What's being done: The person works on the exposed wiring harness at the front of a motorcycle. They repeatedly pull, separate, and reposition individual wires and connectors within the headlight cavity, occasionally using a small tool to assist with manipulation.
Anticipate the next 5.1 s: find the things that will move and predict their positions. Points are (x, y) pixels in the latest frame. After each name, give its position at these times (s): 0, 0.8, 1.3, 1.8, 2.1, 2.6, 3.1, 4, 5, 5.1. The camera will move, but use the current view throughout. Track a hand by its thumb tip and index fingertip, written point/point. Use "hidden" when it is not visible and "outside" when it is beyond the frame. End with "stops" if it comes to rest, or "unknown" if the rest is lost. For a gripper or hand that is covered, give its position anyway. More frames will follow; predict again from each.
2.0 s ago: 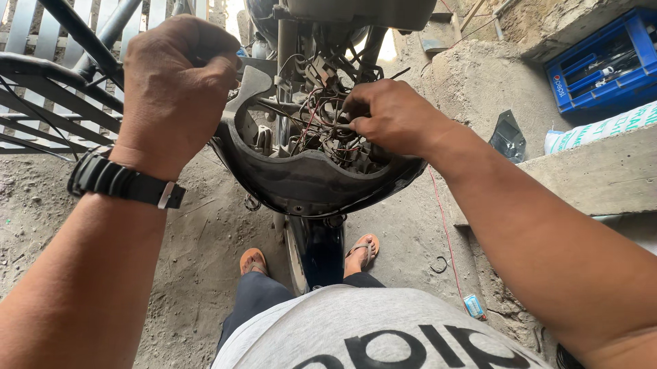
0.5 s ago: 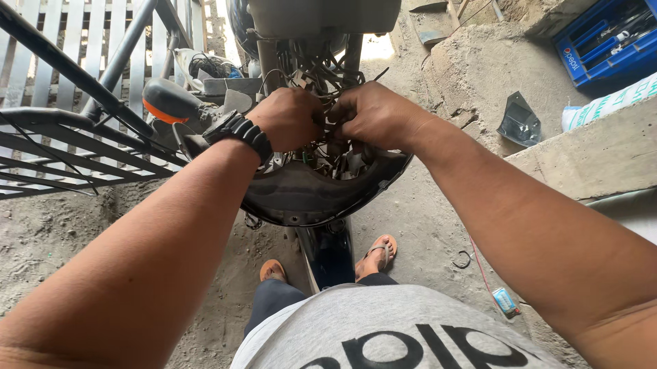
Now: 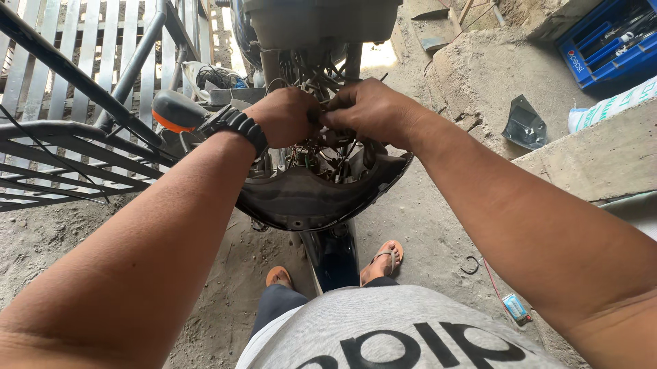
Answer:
tangled wiring harness: (320, 131) (321, 121) (326, 121) (321, 123) (319, 126) (314, 128) (304, 130) (326, 134) (318, 126) (318, 125)
left hand: (317, 124)/(314, 122) (314, 119)/(311, 113) (317, 117)/(311, 116) (317, 127)/(311, 117) (302, 125)/(304, 123) (296, 147)/(297, 152) (283, 132)/(281, 135) (322, 123)/(311, 128) (303, 159)/(311, 153) (303, 162)/(304, 163)
right hand: (327, 121)/(327, 117) (334, 128)/(326, 119) (338, 131)/(327, 116) (332, 142)/(327, 128) (327, 148)/(325, 132) (327, 145)/(328, 134) (324, 146)/(319, 126) (334, 136)/(334, 128) (332, 121)/(324, 122) (329, 122)/(322, 120)

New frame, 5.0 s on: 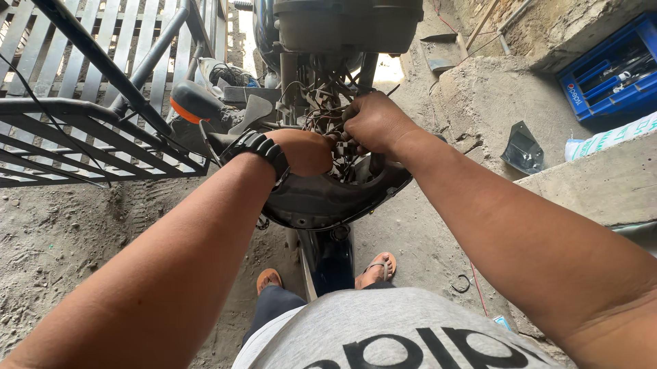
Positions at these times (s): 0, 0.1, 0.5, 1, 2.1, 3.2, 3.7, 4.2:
left hand: (316, 159)/(323, 156) (315, 162)/(315, 165) (310, 157)/(310, 159) (318, 135)/(319, 119) (323, 139)/(314, 140) (312, 124)/(320, 127) (320, 142)/(321, 131) (311, 130)/(310, 128)
right hand: (348, 126)/(341, 126) (346, 126)/(338, 124) (331, 135)/(333, 123) (337, 132)/(328, 121) (335, 136)/(337, 128) (354, 126)/(338, 113) (341, 130)/(327, 110) (348, 134)/(342, 124)

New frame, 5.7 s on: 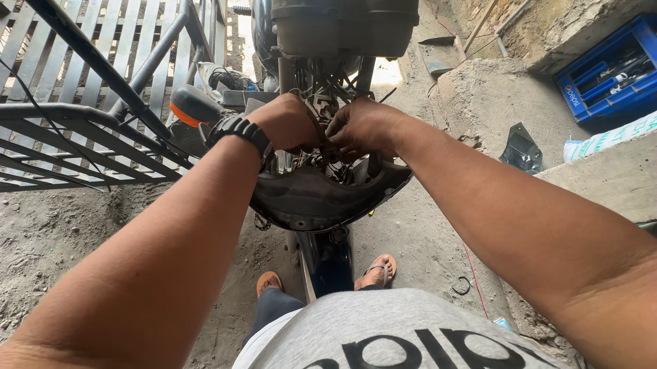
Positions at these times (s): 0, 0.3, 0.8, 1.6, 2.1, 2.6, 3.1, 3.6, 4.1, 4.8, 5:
left hand: (304, 147)/(302, 141) (339, 127)/(312, 141) (356, 154)/(332, 145) (323, 115)/(324, 124) (296, 149)/(324, 128) (333, 139)/(319, 138) (315, 124)/(316, 117) (326, 155)/(327, 150) (304, 157)/(306, 160) (326, 149)/(315, 144) (335, 149)/(321, 141)
right hand: (329, 140)/(327, 139) (335, 145)/(330, 138) (344, 142)/(339, 126) (333, 150)/(332, 141) (356, 141)/(352, 136) (329, 115)/(331, 116) (335, 133)/(334, 128) (341, 133)/(337, 130) (340, 144)/(335, 137) (346, 137)/(336, 123) (347, 122)/(338, 109)

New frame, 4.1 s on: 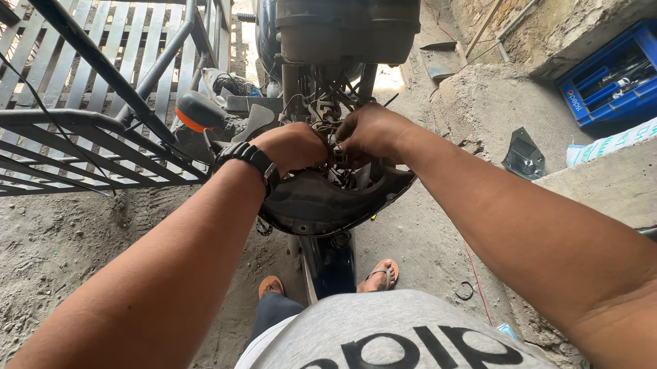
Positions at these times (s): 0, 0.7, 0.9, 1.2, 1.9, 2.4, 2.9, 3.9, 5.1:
tangled wiring harness: (335, 139) (335, 139) (339, 139) (339, 143) (333, 137) (319, 152) (298, 151) (320, 143) (343, 142)
left hand: (307, 161)/(308, 164) (328, 153)/(317, 148) (337, 153)/(324, 145) (334, 153)/(322, 144) (305, 111)/(311, 100) (318, 125)/(320, 121) (262, 104)/(278, 121) (130, 186)/(129, 180) (338, 139)/(340, 134)
right hand: (342, 148)/(337, 141) (348, 141)/(339, 127) (349, 126)/(340, 114) (322, 101)/(317, 89) (398, 110)/(392, 114) (324, 117)/(324, 127) (299, 121)/(297, 120) (361, 139)/(356, 132) (358, 148)/(355, 143)

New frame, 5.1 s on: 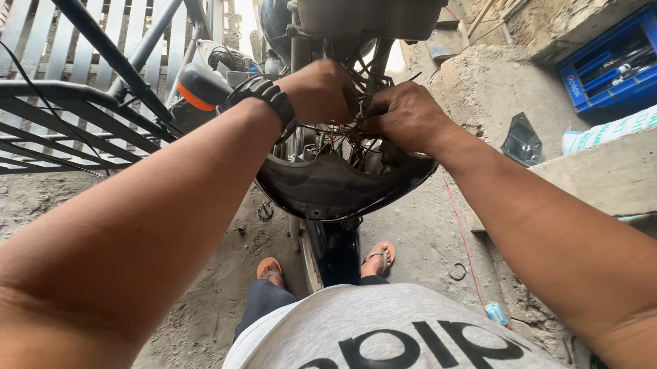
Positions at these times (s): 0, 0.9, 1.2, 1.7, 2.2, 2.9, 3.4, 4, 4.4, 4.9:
tangled wiring harness: (351, 121) (345, 120) (349, 122) (349, 117) (341, 106) (331, 108) (332, 103) (332, 106) (329, 104) (336, 96)
left hand: (346, 117)/(348, 112) (341, 124)/(345, 119) (355, 134)/(351, 114) (349, 122)/(350, 113) (316, 113)/(316, 111) (302, 127)/(312, 115) (307, 121)/(316, 110) (310, 113)/(320, 107) (301, 132)/(307, 117) (331, 132)/(334, 128)
right hand: (367, 127)/(364, 122) (361, 122)/(353, 118) (373, 131)/(360, 125) (366, 112)/(362, 109) (371, 90)/(360, 83) (338, 115)/(341, 96) (341, 106)/(338, 105) (340, 106)/(334, 99) (338, 107)/(341, 102) (335, 108)/(342, 103)

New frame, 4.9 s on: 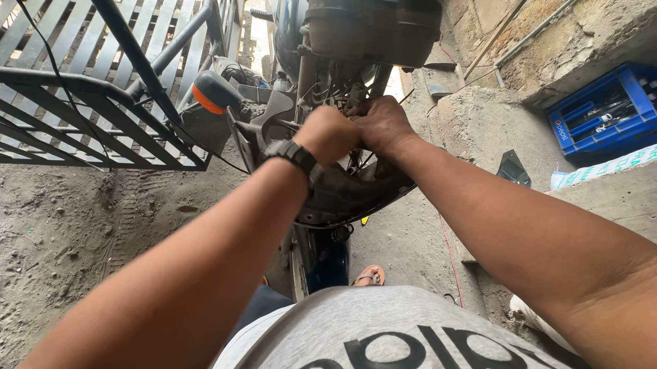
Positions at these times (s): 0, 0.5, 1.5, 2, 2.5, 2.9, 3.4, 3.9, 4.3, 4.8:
tangled wiring harness: (347, 115) (333, 125) (337, 127) (333, 130) (338, 124) (345, 124) (343, 126) (338, 132) (339, 131) (355, 128)
left hand: (338, 147)/(341, 144) (355, 176)/(354, 178) (365, 194)/(368, 192) (366, 212)/(369, 212) (303, 123)/(302, 131) (309, 154)/(308, 154) (307, 156)/(302, 152) (303, 159)/(292, 153) (314, 134)/(303, 129) (344, 123)/(336, 119)
right hand: (345, 126)/(351, 122) (350, 127)/(349, 120) (353, 130)/(352, 126) (354, 130)/(353, 125) (357, 129)/(366, 136) (361, 128)/(361, 127) (359, 126)/(362, 129) (354, 131)/(358, 133) (354, 132)/(355, 129) (358, 133)/(356, 127)

